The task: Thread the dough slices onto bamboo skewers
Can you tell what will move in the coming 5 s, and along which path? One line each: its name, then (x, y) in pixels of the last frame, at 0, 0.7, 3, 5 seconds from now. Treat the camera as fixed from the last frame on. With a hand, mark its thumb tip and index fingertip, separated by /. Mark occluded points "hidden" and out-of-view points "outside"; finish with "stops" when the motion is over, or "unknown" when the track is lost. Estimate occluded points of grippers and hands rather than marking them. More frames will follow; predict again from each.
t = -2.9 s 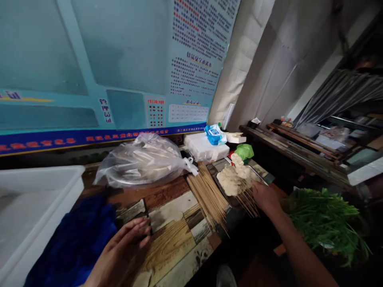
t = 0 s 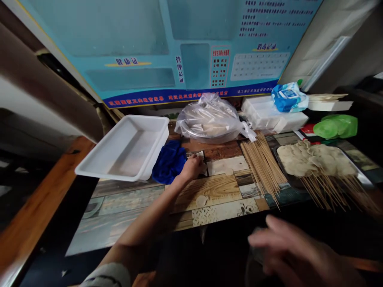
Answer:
small dough scrap: (195, 158) hidden (176, 175) hidden
left hand: (202, 165)/(203, 165) (199, 202)/(202, 203) (179, 177)/(183, 172) (131, 166)/(131, 161)
right hand: (259, 260)/(250, 218) (250, 220)/(240, 205) (245, 272)/(236, 270) (249, 230)/(242, 232)

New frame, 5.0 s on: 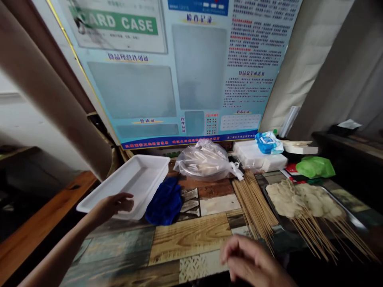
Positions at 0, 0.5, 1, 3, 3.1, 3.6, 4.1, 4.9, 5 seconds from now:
clear plastic bag: (205, 161) (203, 160) (203, 159) (206, 167) (208, 166) (206, 167) (207, 160) (197, 166) (197, 166)
left hand: (130, 202)/(131, 197) (206, 177)/(211, 173) (220, 170)/(227, 168) unknown
right hand: (224, 265)/(221, 270) (233, 162)/(235, 159) (238, 162)/(236, 161) (217, 185)/(217, 182) (220, 182)/(220, 177) (214, 188)/(212, 188) (230, 164)/(222, 160) (210, 147)/(209, 143) (210, 148)/(209, 145)

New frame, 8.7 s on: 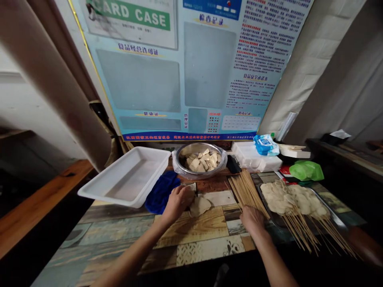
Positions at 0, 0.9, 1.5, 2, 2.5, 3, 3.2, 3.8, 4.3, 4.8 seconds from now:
handful of dough slices: (197, 203) (181, 194) stops
pale dough slice: hidden (198, 200) (193, 201) (200, 201) (202, 205) (205, 217) (214, 229) (216, 230) (211, 233) (212, 234)
left hand: (190, 198)/(192, 190) (198, 198)/(198, 198) (194, 197)/(193, 198) (197, 199)/(197, 199) (199, 204)/(199, 203) (207, 216)/(204, 203) (206, 219)/(205, 209) (199, 199)/(198, 200) stops
right hand: (240, 214)/(244, 214) (225, 260)/(221, 260) (222, 264)/(219, 268) (223, 266)/(218, 267) (221, 265)/(217, 263) (219, 261)/(215, 261) (221, 257)/(218, 257) (223, 261)/(218, 261) (221, 265)/(215, 265) (221, 265)/(216, 267)

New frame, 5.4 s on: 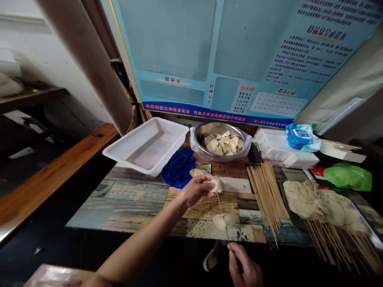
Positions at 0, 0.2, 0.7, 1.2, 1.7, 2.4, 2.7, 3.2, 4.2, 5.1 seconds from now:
bamboo skewer: (223, 218) (224, 218) (226, 218) (232, 221) (229, 219) (225, 219) (225, 219) (226, 219) (225, 219) (236, 224)
pale dough slice: (224, 220) (225, 219) (226, 217) (233, 219) (231, 221) (225, 221) (226, 222) (227, 220) (225, 220) (237, 226)
pale dough slice: (217, 186) (222, 188) (223, 195) (231, 206) (228, 208) (222, 208) (223, 210) (224, 206) (222, 207) (235, 213)
pale dough slice: hidden hidden hidden (214, 190) (215, 189) (217, 187) (220, 187) (220, 191) (219, 196) (232, 202)
left hand: (216, 185)/(215, 181) (218, 188)/(216, 184) (224, 197)/(220, 184) (212, 187)/(214, 184) (214, 185)/(213, 185) (219, 186)/(218, 184) (218, 187)/(217, 183) (221, 191)/(220, 186) (221, 202)/(221, 196) (211, 189)/(214, 189)
right hand: (232, 254)/(226, 247) (231, 252)/(225, 245) (231, 249)/(225, 244) (238, 250)/(231, 245) (237, 254)/(231, 249) (233, 252)/(226, 249) (233, 255)/(228, 248) (233, 251)/(227, 244) (233, 253)/(227, 245) (244, 257)/(238, 252)

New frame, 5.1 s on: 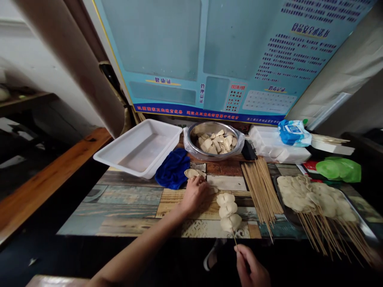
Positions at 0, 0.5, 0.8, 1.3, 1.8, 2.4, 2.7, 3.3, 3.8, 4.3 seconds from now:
bamboo skewer: (230, 222) (221, 221) (221, 220) (222, 217) (220, 214) (217, 214) (217, 215) (218, 217) (218, 217) (230, 221)
pale dough slice: (231, 223) (221, 223) (221, 223) (222, 221) (219, 215) (216, 214) (214, 216) (216, 218) (217, 218) (230, 222)
pale dough slice: (228, 210) (218, 210) (218, 211) (219, 210) (217, 204) (213, 203) (213, 205) (214, 207) (216, 207) (228, 211)
pale dough slice: (226, 199) (214, 199) (214, 200) (215, 200) (216, 195) (214, 195) (215, 197) (216, 199) (216, 200) (228, 202)
pale dough slice: (206, 189) (209, 186) (211, 186) (212, 190) (212, 187) (205, 186) (207, 188) (209, 190) (210, 190) (226, 192)
left hand: (206, 188)/(208, 188) (209, 183)/(209, 182) (210, 186)/(211, 184) (211, 190)/(211, 187) (211, 189)/(212, 184) (209, 190)/(210, 187) (211, 193)/(211, 185) (210, 195)/(211, 188) (216, 201)/(215, 199) (228, 198)/(227, 195)
right hand: (238, 253)/(233, 248) (231, 254)/(225, 251) (231, 253)/(225, 250) (231, 252)/(226, 244) (228, 244)/(223, 237) (224, 244)/(219, 236) (224, 245)/(219, 238) (226, 243)/(219, 237) (226, 242)/(217, 241) (238, 246)/(229, 242)

